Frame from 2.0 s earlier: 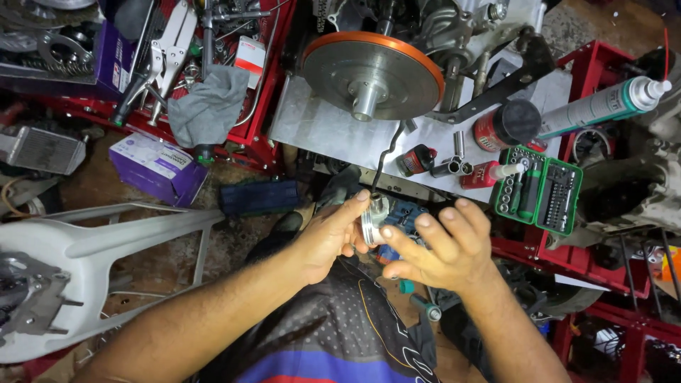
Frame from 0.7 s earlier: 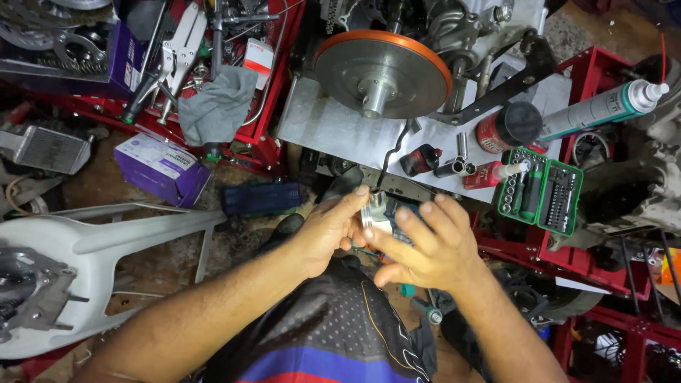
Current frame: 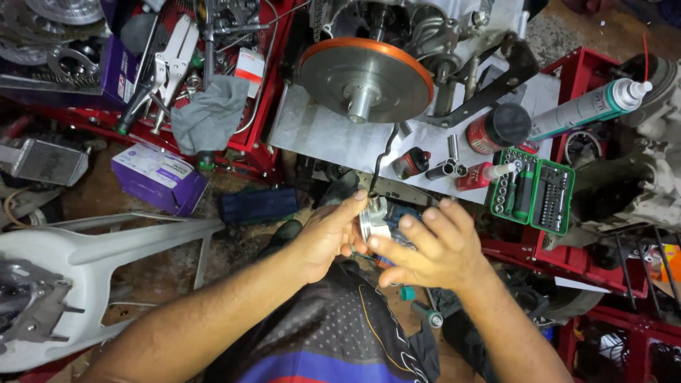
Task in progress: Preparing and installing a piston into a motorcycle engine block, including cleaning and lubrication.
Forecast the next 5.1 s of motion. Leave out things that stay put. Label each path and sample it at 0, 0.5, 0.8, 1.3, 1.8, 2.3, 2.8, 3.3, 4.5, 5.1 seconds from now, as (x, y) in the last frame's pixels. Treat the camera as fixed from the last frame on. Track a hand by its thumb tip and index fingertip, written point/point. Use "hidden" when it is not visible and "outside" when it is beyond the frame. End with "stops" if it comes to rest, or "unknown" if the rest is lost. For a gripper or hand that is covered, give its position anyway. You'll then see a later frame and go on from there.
silver piston: (375, 220) (378, 226) (378, 224) (375, 224) (384, 238) (387, 256) (386, 248) (390, 250) (394, 280) (390, 255)
left hand: (368, 190)/(369, 223) (368, 206)/(368, 228) (369, 203)/(371, 226) (369, 193)/(374, 222) (378, 270)/(382, 209) (382, 290)/(388, 222) (376, 289)/(374, 206) (378, 295)/(378, 207) (389, 291)/(393, 253) (379, 295)/(387, 216)
right hand: (380, 288)/(370, 244) (376, 300)/(368, 246) (374, 292)/(368, 245) (388, 287)/(381, 253) (461, 330)/(422, 240) (427, 342)/(399, 244) (407, 359)/(389, 270) (432, 344)/(420, 250) (454, 364)/(403, 262) (432, 371)/(405, 274)

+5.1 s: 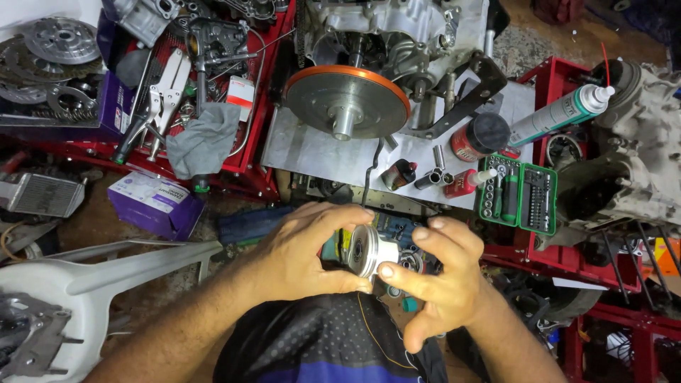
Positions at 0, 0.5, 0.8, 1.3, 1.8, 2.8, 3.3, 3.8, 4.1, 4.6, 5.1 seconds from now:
silver piston: (372, 252) (376, 257) (378, 266) (374, 252) (366, 240) (348, 236) (338, 224) (302, 239) (304, 228) (335, 226) (336, 220)
small black oil bottle with red label: (399, 174) (399, 174) (399, 174) (399, 174) (399, 174) (399, 174) (399, 174) (398, 181) (413, 196) (416, 206) (432, 216)
left hand: (365, 292)/(367, 216) (367, 269)/(378, 227) (367, 264)/(383, 236) (360, 249)/(368, 232) (351, 242)/(356, 224) (345, 253)/(358, 224) (330, 238)/(349, 219) (304, 261)/(300, 225) (315, 253)/(316, 216) (341, 250)/(342, 217) (342, 245)/(342, 210)
right hand: (418, 359)/(387, 269) (393, 290)/(385, 233) (404, 302)/(381, 234) (394, 353)/(380, 272) (376, 347)/(370, 251) (394, 331)/(367, 234) (362, 329)/(351, 248) (388, 186)/(407, 180) (395, 198)/(419, 195) (434, 204)/(434, 204) (451, 210)/(453, 215)

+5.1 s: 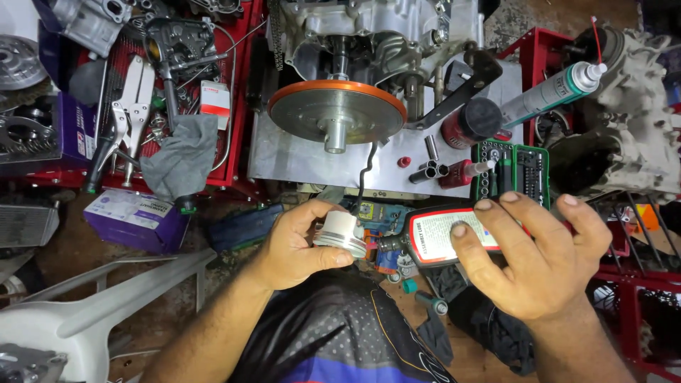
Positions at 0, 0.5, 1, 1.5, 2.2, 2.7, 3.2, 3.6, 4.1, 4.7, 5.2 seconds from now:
silver piston: (340, 234) (336, 226) (314, 246) (310, 251) (348, 240) (354, 239) (372, 254) (386, 267) (371, 295) (225, 318) (85, 326)
small black oil bottle with red label: (449, 235) (444, 235) (402, 179) (400, 170) stops
left hand: (349, 259)/(346, 222) (343, 250)/(334, 213) (331, 268)/(310, 237) (327, 256)/(307, 244) (353, 239)/(341, 234) (362, 245)/(349, 234) (381, 246)/(377, 240) (390, 260)/(391, 250) (374, 297)/(374, 280) (229, 325)/(227, 311) (91, 333)/(93, 317)
right hand: (464, 220)/(466, 224) (447, 240)/(460, 223) (391, 189)/(411, 181) (394, 188)/(428, 172) (346, 277)/(346, 261) (358, 268)/(361, 255) (379, 275)/(393, 251) (402, 267)/(401, 254) (368, 285)/(402, 300) (261, 318)/(241, 301) (83, 356)/(47, 351)

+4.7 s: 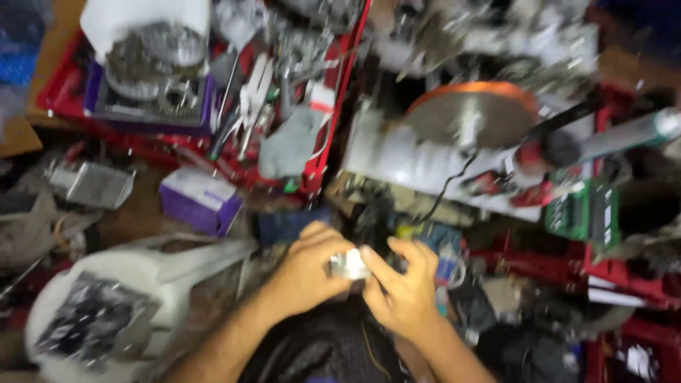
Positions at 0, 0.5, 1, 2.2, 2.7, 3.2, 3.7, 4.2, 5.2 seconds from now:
silver piston: (349, 265) (241, 245) (248, 208) (314, 159) (332, 104) outside outside outside outside
steel piston pin: hidden hidden hidden hidden hidden (375, 39) (390, 14) outside hidden
left hand: (351, 271)/(352, 258) (243, 254)/(247, 241) (246, 214)/(250, 199) (314, 178)/(322, 155) (323, 123)/(347, 97) (368, 26)/outside (392, 2)/outside outside outside
right hand: (374, 273)/(367, 252) (244, 269)/(221, 257) (283, 227)/(273, 201) (335, 177)/(335, 165) (343, 116)/(342, 115) (378, 48)/(371, 42) (390, 26)/(384, 14) (389, 21)/(405, 13) (381, 8)/(412, 6)

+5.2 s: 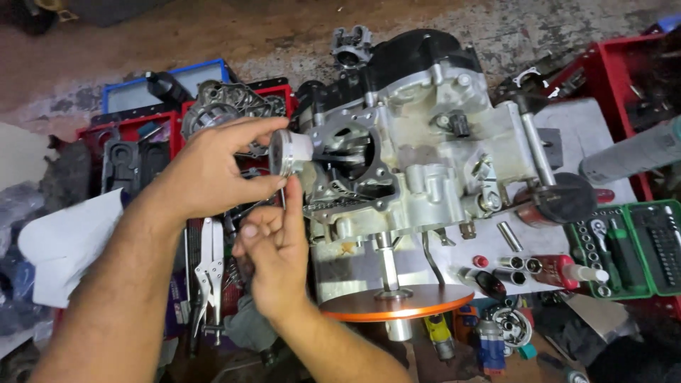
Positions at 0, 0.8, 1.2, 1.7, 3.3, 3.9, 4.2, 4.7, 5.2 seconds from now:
silver piston: (291, 153) (307, 150) (309, 143) (309, 143) hidden hidden hidden hidden hidden
grey cloth rag: (251, 323) (251, 323) (251, 323) (264, 332) outside outside outside outside outside
left hand: (276, 180)/(287, 122) (304, 180)/(294, 120) (270, 246)/(258, 206) (263, 306)/(284, 314) outside outside outside outside outside
right hand: (248, 230)/(294, 179) (290, 345)/(314, 275) (319, 334)/(313, 301) (295, 340)/(285, 307) outside outside outside outside outside

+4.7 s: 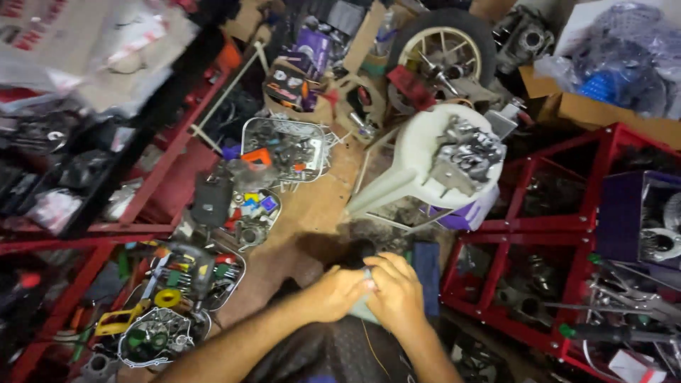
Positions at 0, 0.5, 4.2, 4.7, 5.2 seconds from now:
grey cloth rag: (367, 296) (441, 239) hidden hidden (625, 293)
plastic gasket packets: (69, 45) (69, 45) outside (38, 15) (114, 31)
left hand: (372, 284)/(370, 294) (447, 218)/(458, 232) outside (58, 91)/(60, 68) (141, 56)/(132, 33)
right hand: (372, 284)/(373, 279) (477, 217)/(465, 202) unknown

